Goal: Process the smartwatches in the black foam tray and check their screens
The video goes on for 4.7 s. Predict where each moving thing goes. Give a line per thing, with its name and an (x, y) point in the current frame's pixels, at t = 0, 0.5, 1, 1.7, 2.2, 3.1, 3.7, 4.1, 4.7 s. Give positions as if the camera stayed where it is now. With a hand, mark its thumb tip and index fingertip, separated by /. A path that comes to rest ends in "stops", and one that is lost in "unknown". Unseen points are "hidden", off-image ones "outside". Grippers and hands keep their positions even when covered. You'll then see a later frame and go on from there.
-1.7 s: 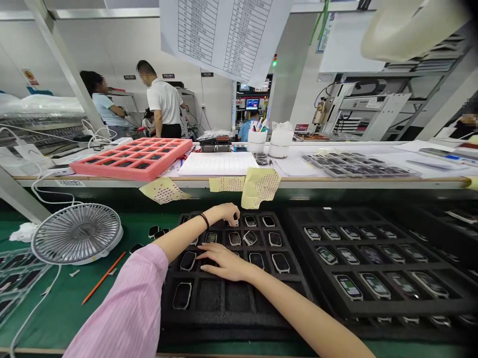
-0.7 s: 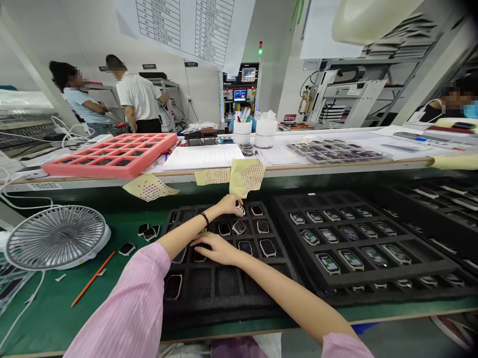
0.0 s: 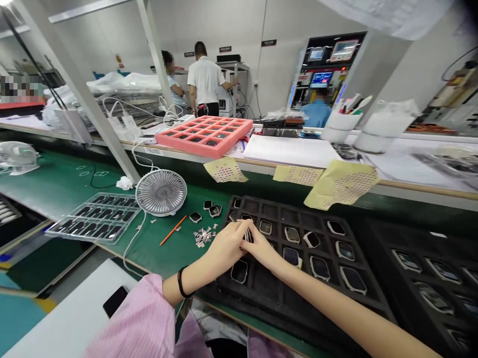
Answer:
left hand: (241, 244)/(256, 223) (204, 235)/(206, 236) (212, 225)/(211, 228) (238, 228)/(234, 233) (237, 220)/(234, 229) (235, 227)/(234, 234) (238, 228)/(233, 226) (251, 246)/(245, 222) (240, 236)/(244, 221)
right hand: (234, 238)/(235, 222) (244, 217)/(234, 218) (243, 219)/(233, 216) (245, 223)/(241, 212) (251, 217)/(246, 207) (244, 224)/(242, 209) (247, 218)/(239, 212) (249, 216)/(243, 213) (242, 223)/(238, 217)

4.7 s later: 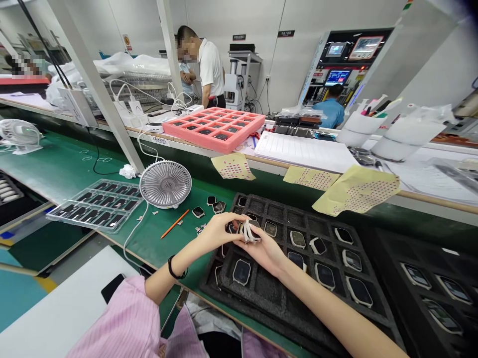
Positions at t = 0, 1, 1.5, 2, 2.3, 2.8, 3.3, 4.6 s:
left hand: (246, 237)/(251, 222) (215, 227)/(212, 229) (235, 225)/(239, 221) (240, 227)/(239, 225) (241, 226)/(239, 225) (248, 237)/(249, 220) (210, 232)/(211, 230) (229, 225)/(230, 222)
right hand: (249, 224)/(245, 217) (249, 226)/(241, 214) (249, 232)/(243, 211) (248, 232)/(244, 212) (248, 232)/(244, 211) (251, 230)/(249, 209) (248, 229)/(245, 210) (249, 230)/(249, 208)

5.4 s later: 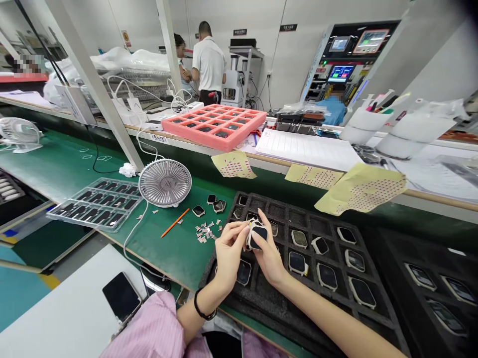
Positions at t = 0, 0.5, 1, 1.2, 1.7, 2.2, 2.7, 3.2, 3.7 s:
stack of smartwatches: (257, 236) (261, 234) (254, 231) (253, 233) (245, 247) (241, 256) (254, 249) (298, 222) (300, 228)
left hand: (248, 229)/(252, 225) (248, 235)/(257, 226) (211, 233)/(211, 234) (212, 232)/(211, 234) (237, 248)/(242, 251) (241, 253)/(242, 256) (254, 248)/(256, 226) (289, 228)/(309, 214) (308, 242)/(314, 219)
right hand: (254, 230)/(259, 210) (257, 228)/(263, 209) (253, 225)/(256, 208) (252, 225)/(250, 209) (243, 234)/(233, 239) (240, 241)/(229, 253) (251, 237)/(241, 239) (286, 220)/(296, 201) (303, 223)/(297, 223)

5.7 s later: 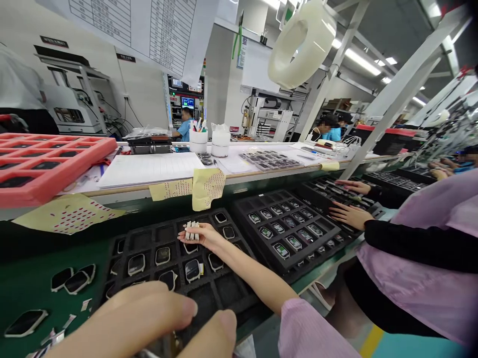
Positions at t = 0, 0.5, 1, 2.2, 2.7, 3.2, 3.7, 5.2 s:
stack of smartwatches: (192, 231) (192, 232) (191, 230) (182, 225) hidden hidden hidden hidden
stack of smartwatches: hidden hidden hidden hidden hidden hidden (223, 216) (215, 240)
right hand: (185, 229)/(184, 227) (186, 231)/(184, 228) (183, 233)/(181, 230) (189, 215)/(184, 218) (196, 220)/(192, 214) (196, 237)/(189, 230) (224, 273)/(216, 257) (226, 272)/(215, 265)

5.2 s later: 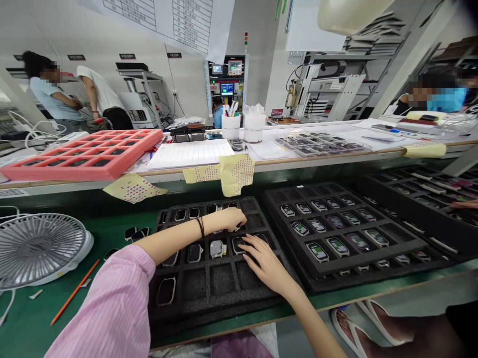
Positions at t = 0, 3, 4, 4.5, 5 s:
stack of smartwatches: (239, 225) (213, 219) (222, 210) stops
left hand: (231, 228)/(242, 229) (198, 210)/(201, 208) unknown
right hand: (247, 256)/(237, 248) (204, 216)/(205, 216) (214, 213)/(217, 208) (215, 210)/(219, 207) (215, 215)/(215, 208)

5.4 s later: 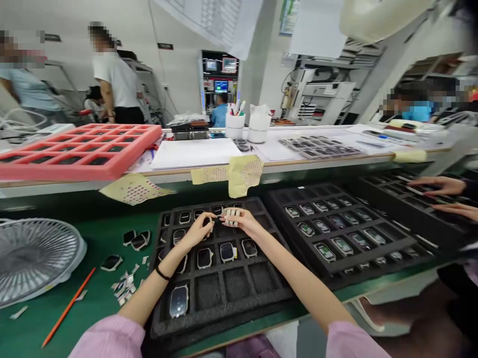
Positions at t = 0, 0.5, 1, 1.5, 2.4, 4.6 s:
stack of smartwatches: (231, 217) (239, 217) (251, 218) hidden hidden hidden
stack of smartwatches: hidden hidden hidden hidden (201, 230) (203, 257)
left hand: (214, 222)/(215, 218) (236, 233)/(236, 210) (249, 229)/(253, 214) (261, 209)/(261, 203) (201, 240)/(208, 228) (199, 267)/(210, 250)
right hand: (226, 218)/(225, 211) (239, 213)/(237, 207) (255, 210)/(249, 208) (261, 211)/(257, 209) (259, 268)/(252, 254) unknown

